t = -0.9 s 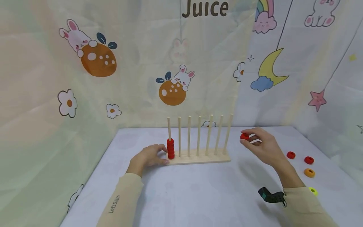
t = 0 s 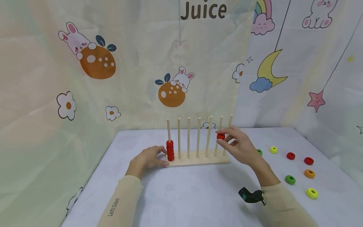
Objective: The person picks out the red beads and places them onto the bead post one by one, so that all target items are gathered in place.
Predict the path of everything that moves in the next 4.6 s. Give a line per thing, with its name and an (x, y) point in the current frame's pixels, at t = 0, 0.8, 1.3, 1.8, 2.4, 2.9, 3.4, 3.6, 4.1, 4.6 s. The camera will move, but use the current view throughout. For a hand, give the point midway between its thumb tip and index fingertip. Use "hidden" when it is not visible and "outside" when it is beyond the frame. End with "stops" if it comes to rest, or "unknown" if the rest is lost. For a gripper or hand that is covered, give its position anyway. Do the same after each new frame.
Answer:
red wooden bead: (221, 136) (200, 133) (186, 129) (176, 123) (171, 119) (169, 139) stops
right hand: (219, 139) (199, 136) (186, 130) (176, 124) (170, 120) (168, 120) (180, 120) (181, 122) (193, 126) (216, 132)

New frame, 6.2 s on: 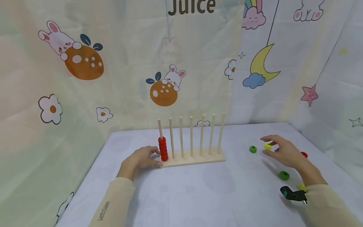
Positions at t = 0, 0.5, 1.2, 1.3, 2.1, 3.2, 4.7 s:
red wooden bead: (284, 152) (284, 152) (278, 153) (276, 154) (265, 148) (237, 143) (201, 133)
right hand: (265, 146) (277, 149) (279, 156) (278, 157) (264, 150) (237, 146) (203, 135)

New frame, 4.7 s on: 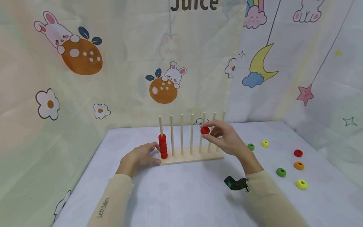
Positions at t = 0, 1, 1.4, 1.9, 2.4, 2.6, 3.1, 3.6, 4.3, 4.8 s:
red wooden bead: (205, 131) (180, 126) (174, 122) (164, 114) (161, 114) (160, 115) (161, 133) stops
right hand: (204, 133) (180, 128) (174, 124) (164, 116) (159, 115) (159, 116) (160, 118) (171, 124) (199, 133) (218, 136)

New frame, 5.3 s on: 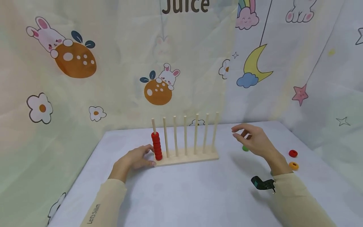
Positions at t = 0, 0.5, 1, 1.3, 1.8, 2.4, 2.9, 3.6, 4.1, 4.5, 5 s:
red wooden bead: (293, 153) (293, 153) (293, 153) (293, 153) (293, 153) (293, 153) (281, 151) (270, 146) (254, 142) (244, 138) (233, 133)
right hand: (235, 135) (248, 138) (260, 140) (267, 141) (277, 146) (285, 154) (282, 153) (268, 149) (255, 144) (245, 139) (234, 134)

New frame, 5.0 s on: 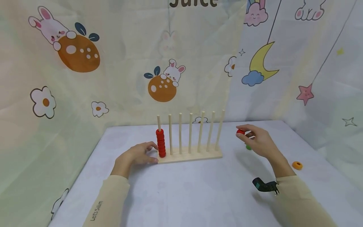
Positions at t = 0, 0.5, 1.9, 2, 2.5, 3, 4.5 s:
red wooden bead: (240, 132) (231, 128) (197, 124) (194, 123) (182, 120) (166, 120) (160, 128)
right hand: (239, 133) (229, 129) (198, 125) (195, 125) (182, 122) (166, 120) unknown

